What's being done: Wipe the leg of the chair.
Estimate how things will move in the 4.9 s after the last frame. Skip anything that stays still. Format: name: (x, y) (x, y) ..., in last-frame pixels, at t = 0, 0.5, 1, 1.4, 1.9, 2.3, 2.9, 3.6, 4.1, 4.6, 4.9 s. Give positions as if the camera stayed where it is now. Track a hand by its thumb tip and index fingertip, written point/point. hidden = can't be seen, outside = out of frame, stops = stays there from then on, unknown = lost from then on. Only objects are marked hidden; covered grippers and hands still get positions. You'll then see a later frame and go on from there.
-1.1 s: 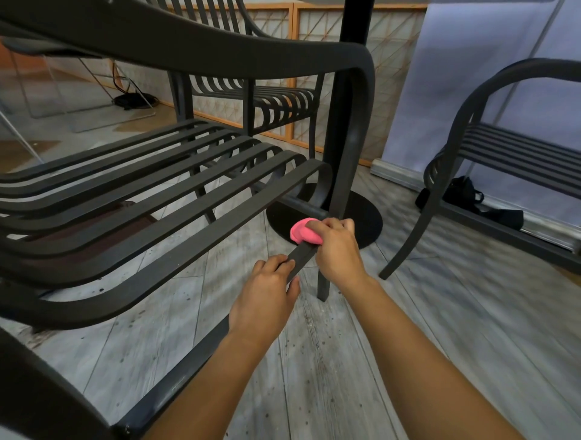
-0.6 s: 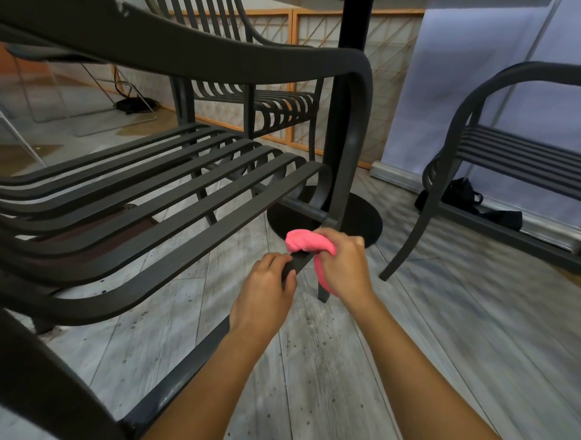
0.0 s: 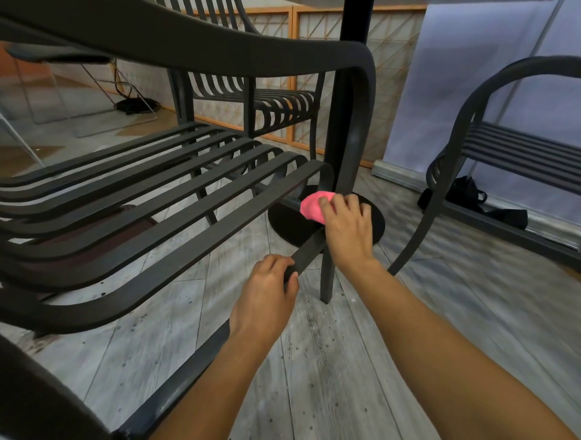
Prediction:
pink cloth: (318, 206) (312, 224) (305, 238) (324, 260) (330, 200) (304, 225) (304, 233) (298, 253) (316, 296) (285, 347) hidden
left hand: (295, 267)/(293, 253) (294, 269)/(294, 257) (291, 269)/(294, 256) (286, 266)/(292, 262) (283, 264)/(288, 265) (290, 271)/(291, 258) (289, 272)/(289, 256) (296, 302)/(296, 287) (300, 326)/(299, 291) (265, 372)/(242, 296) unknown
right hand: (329, 231)/(328, 200) (322, 240)/(319, 210) (321, 245)/(307, 226) (344, 258)/(321, 250) (350, 197)/(342, 179) (317, 231)/(306, 212) (307, 247)/(305, 227) (319, 282)/(303, 259) (341, 300)/(329, 275) (325, 351)/(293, 314) unknown

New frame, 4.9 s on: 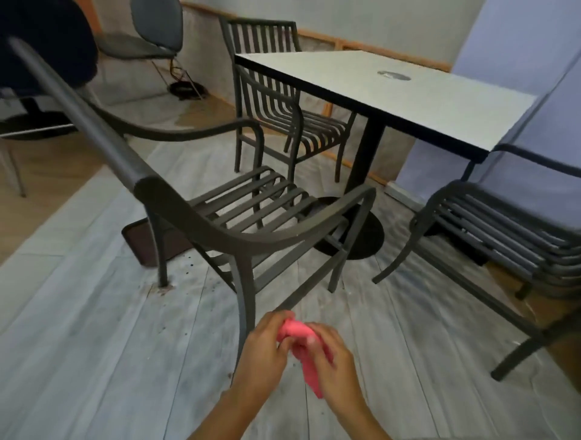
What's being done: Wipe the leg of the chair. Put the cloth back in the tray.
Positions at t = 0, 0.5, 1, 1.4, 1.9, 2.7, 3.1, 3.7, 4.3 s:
pink cloth: (302, 345) (197, 378) outside outside outside outside (65, 129) (141, 207) (171, 226)
left hand: (292, 335)/(300, 313) (175, 336)/(207, 305) outside outside outside outside (61, 122)/(76, 121) (140, 201)/(150, 201) (168, 222)/(178, 222)
right hand: (305, 336)/(297, 328) (210, 330)/(195, 335) outside outside outside outside (73, 134)/(81, 124) (149, 205)/(151, 204) (171, 223)/(177, 226)

